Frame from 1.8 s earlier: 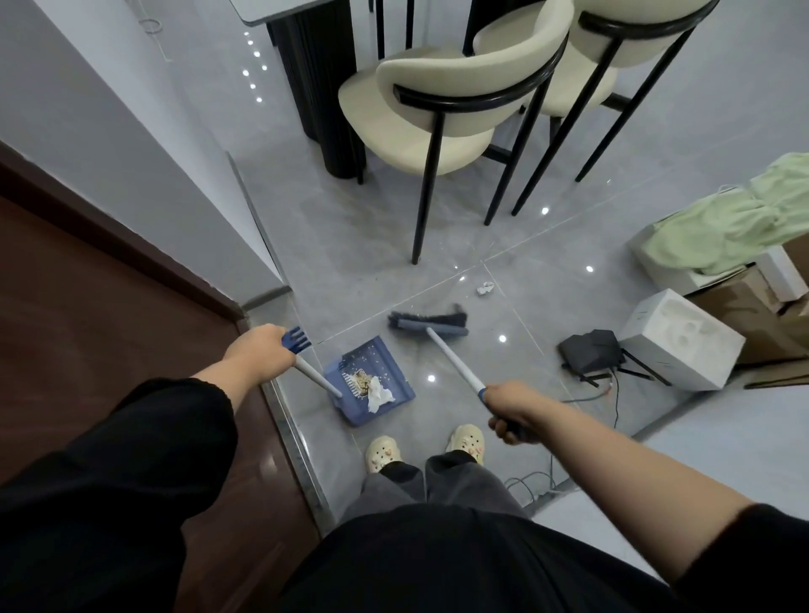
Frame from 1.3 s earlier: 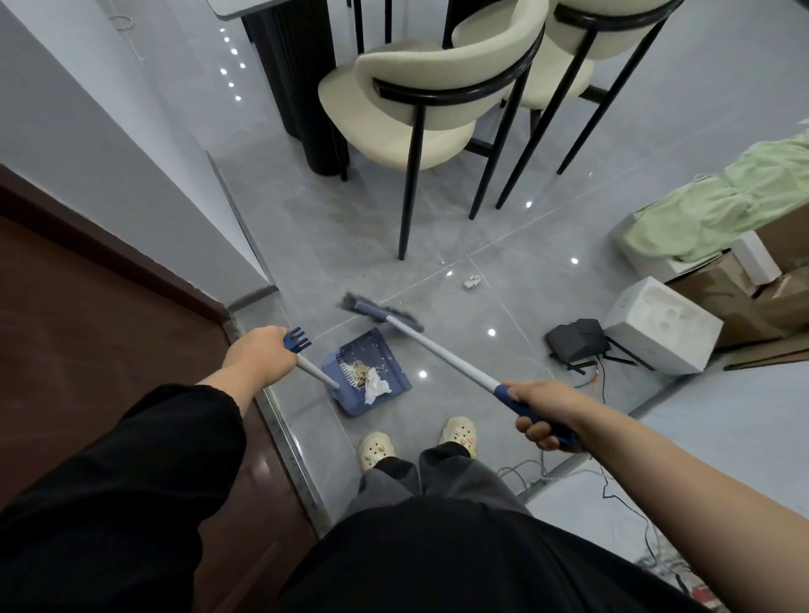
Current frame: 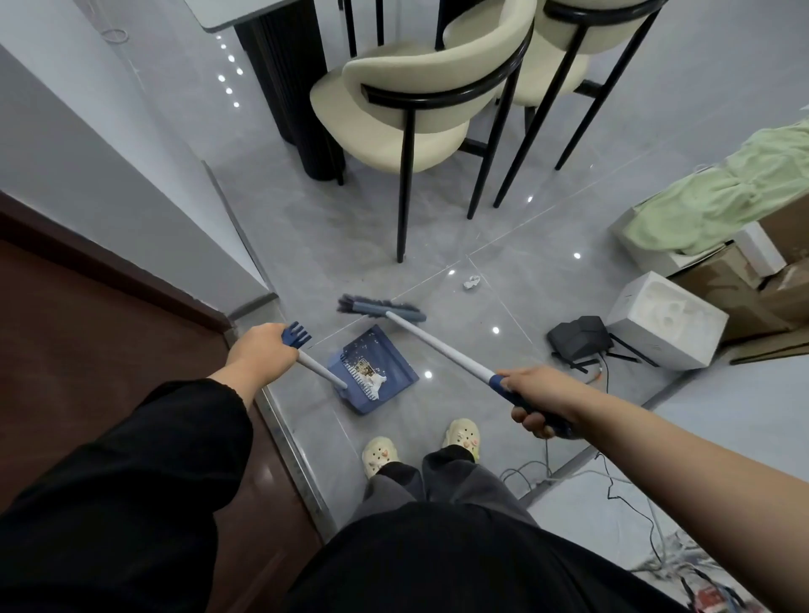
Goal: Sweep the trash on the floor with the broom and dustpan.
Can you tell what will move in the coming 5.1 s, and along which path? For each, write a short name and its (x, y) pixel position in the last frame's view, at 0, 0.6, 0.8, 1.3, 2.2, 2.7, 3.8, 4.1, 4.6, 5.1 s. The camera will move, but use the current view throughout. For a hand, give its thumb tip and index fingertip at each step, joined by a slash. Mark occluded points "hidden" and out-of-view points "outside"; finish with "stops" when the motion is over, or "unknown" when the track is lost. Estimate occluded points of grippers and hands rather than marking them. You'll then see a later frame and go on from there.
blue broom with white handle: (442, 348) (493, 293) (470, 314) (457, 313) (381, 287) (476, 278) (573, 228) (567, 189) (489, 145) (506, 201)
blue long-handled dustpan: (372, 370) (410, 316) (412, 318) (409, 317) (364, 346) (416, 371) (444, 277) (461, 259) (478, 244) (479, 234)
small crumpled paper ball: (471, 282) (463, 252) (443, 267) (395, 305) (338, 347) (395, 380) (415, 287) (430, 268) (457, 249) (460, 239)
white crumpled tissue scraps: (372, 380) (413, 327) (414, 326) (412, 324) (373, 352) (428, 374) (455, 281) (470, 266) (485, 253) (486, 241)
left hand: (292, 343)/(287, 348) (359, 294)/(361, 294) (364, 289)/(366, 288) (364, 286)/(364, 286) (303, 370)/(304, 382) (363, 429)/(361, 436) (400, 297)/(401, 300) (413, 271)/(416, 271) (437, 241)/(433, 252) (443, 238)/(442, 244)
right hand: (507, 384)/(490, 381) (525, 323)/(522, 330) (522, 339)/(517, 351) (497, 339)/(498, 353) (425, 285)/(423, 292) (539, 264)/(525, 269) (632, 202)/(622, 208) (646, 161)/(629, 174) (536, 145)/(527, 152) (565, 211)/(553, 214)

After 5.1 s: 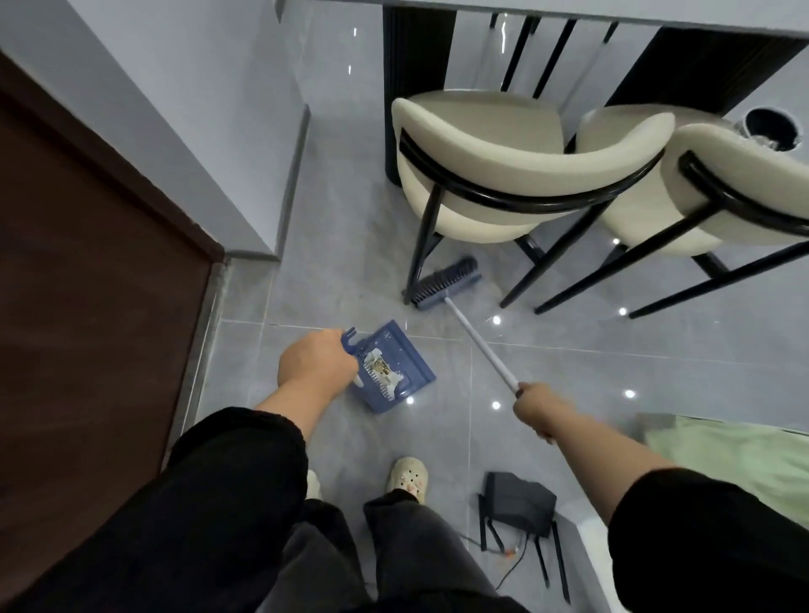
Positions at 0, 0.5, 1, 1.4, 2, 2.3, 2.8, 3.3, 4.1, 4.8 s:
blue broom with white handle: (479, 340) (494, 305) (481, 352) (462, 434) (462, 448) (408, 503) (477, 385) (416, 489) (412, 504) (372, 464)
blue long-handled dustpan: (389, 367) (391, 376) (390, 381) (376, 416) (350, 445) (351, 461) (358, 445) (357, 448) (346, 467) (313, 444)
small crumpled paper ball: (374, 355) (376, 365) (375, 370) (366, 400) (346, 428) hidden hidden hidden hidden hidden
white crumpled tissue scraps: (391, 380) (391, 389) (390, 396) (373, 428) (346, 460) (346, 473) (354, 461) (354, 461) (343, 479) (314, 456)
left hand: (341, 347)/(343, 350) (342, 351)/(342, 351) (339, 355)/(339, 357) (337, 366)/(335, 364) (309, 374)/(306, 378) (316, 386)/(319, 385) (320, 392)/(326, 385) (330, 395)/(336, 389) (294, 397)/(294, 397) (252, 391)/(263, 382)
right hand: (527, 400)/(521, 389) (537, 358)/(529, 355) (523, 408)/(513, 389) (490, 513)/(488, 491) (486, 515)/(477, 506) (465, 606)/(452, 573) (515, 442)/(514, 432) (487, 577)/(469, 560) (469, 602)/(454, 585) (428, 542)/(418, 530)

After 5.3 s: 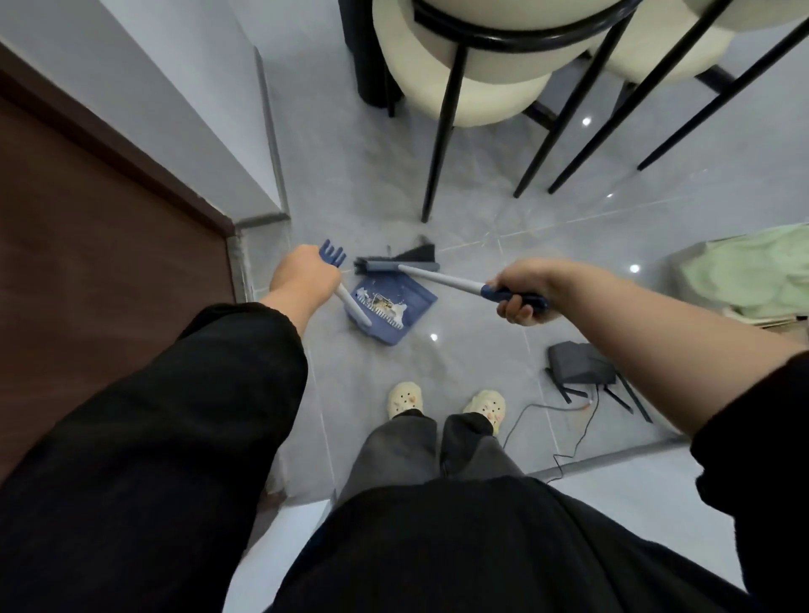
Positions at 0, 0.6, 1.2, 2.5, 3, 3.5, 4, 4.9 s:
blue broom with white handle: (445, 279) (555, 270) (793, 209) outside outside outside outside outside
blue long-handled dustpan: (392, 305) (464, 299) (736, 200) outside outside outside outside outside
white crumpled tissue scraps: (394, 312) (467, 307) (726, 214) outside outside outside outside outside
left hand: (322, 269)/(327, 271) (423, 248)/(425, 250) (721, 139)/(735, 139) outside outside outside outside outside
right hand: (486, 297)/(485, 302) (601, 313)/(592, 324) (803, 266)/(779, 267) outside outside outside outside outside

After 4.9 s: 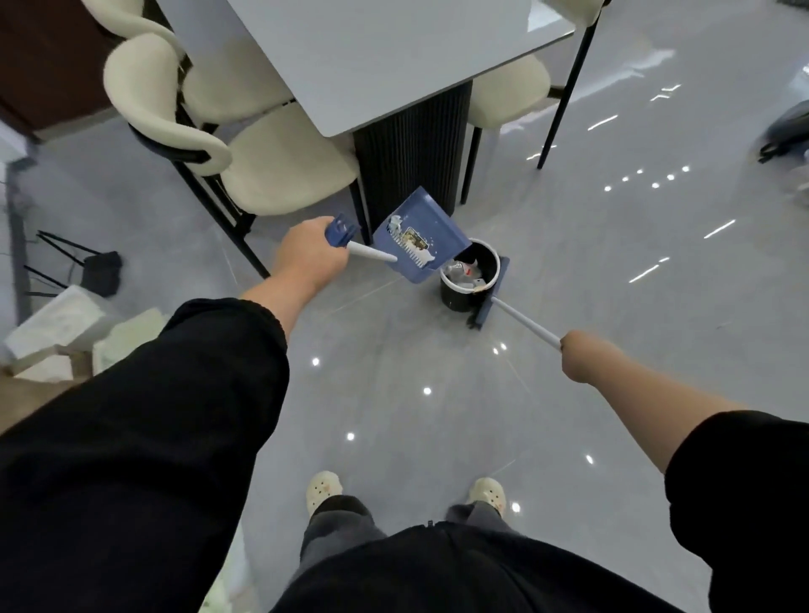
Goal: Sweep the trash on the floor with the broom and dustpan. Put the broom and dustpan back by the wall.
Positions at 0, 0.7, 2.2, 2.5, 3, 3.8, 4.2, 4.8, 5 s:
blue broom with white handle: (525, 321) (546, 304) (535, 309) (521, 311) (512, 310) (501, 319) (489, 325) (478, 319) (475, 319)
blue long-handled dustpan: (420, 235) (475, 221) (473, 200) (457, 222) (451, 229) (437, 223) (395, 219) (345, 300) (368, 351)
white crumpled tissue scraps: (418, 254) (435, 245) (432, 267) stops
left hand: (343, 238)/(340, 241) (433, 286)/(442, 278) (379, 354)/(389, 342) (373, 355)/(385, 342) (368, 357)/(379, 345) (377, 359)/(383, 344) (356, 312)/(365, 302) (308, 309)/(315, 315) (324, 315)/(328, 321)
right hand: (573, 359)/(570, 353) (599, 338)/(591, 333) (581, 347)/(578, 344) (568, 349)/(564, 345) (554, 345)/(553, 341) (543, 353)/(544, 351) (532, 351)/(535, 351) (511, 326)/(521, 331) (496, 301)/(493, 305)

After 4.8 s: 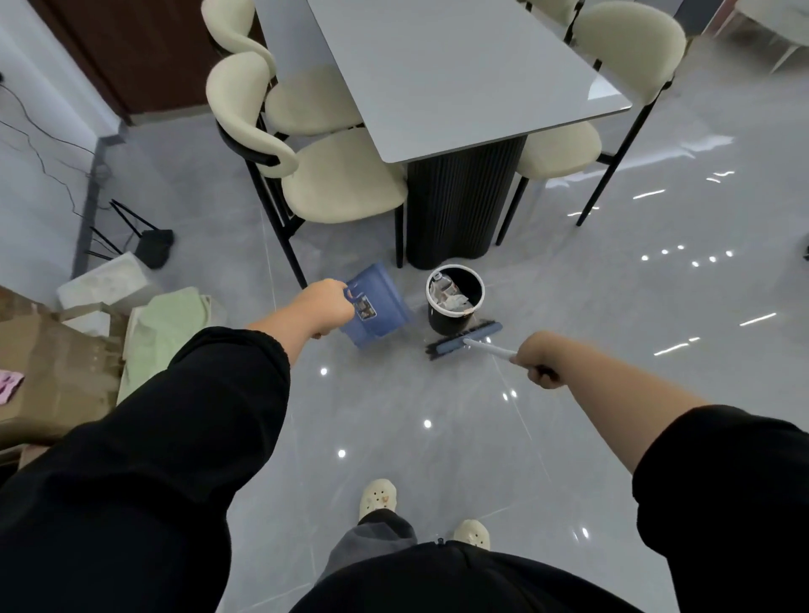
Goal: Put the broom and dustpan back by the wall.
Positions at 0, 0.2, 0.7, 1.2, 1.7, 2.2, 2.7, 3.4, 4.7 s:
blue broom with white handle: (490, 349) (488, 348) (511, 313) (653, 256) (725, 174) (743, 107) (769, 30) outside outside
blue long-handled dustpan: (372, 306) (383, 357) (459, 381) (593, 331) (687, 235) (742, 146) (787, 61) outside outside
left hand: (337, 307)/(342, 313) (350, 316)/(352, 322) (444, 310)/(442, 307) (608, 272)/(635, 257) (702, 179)/(710, 181) (749, 98)/(749, 97) (770, 17)/(768, 20) outside outside
right hand: (521, 362)/(529, 368) (511, 336)/(507, 338) (530, 260)/(529, 267) (665, 195)/(670, 230) (760, 111)/(768, 123) (775, 104)/(766, 115) (798, 41)/(792, 53) outside outside

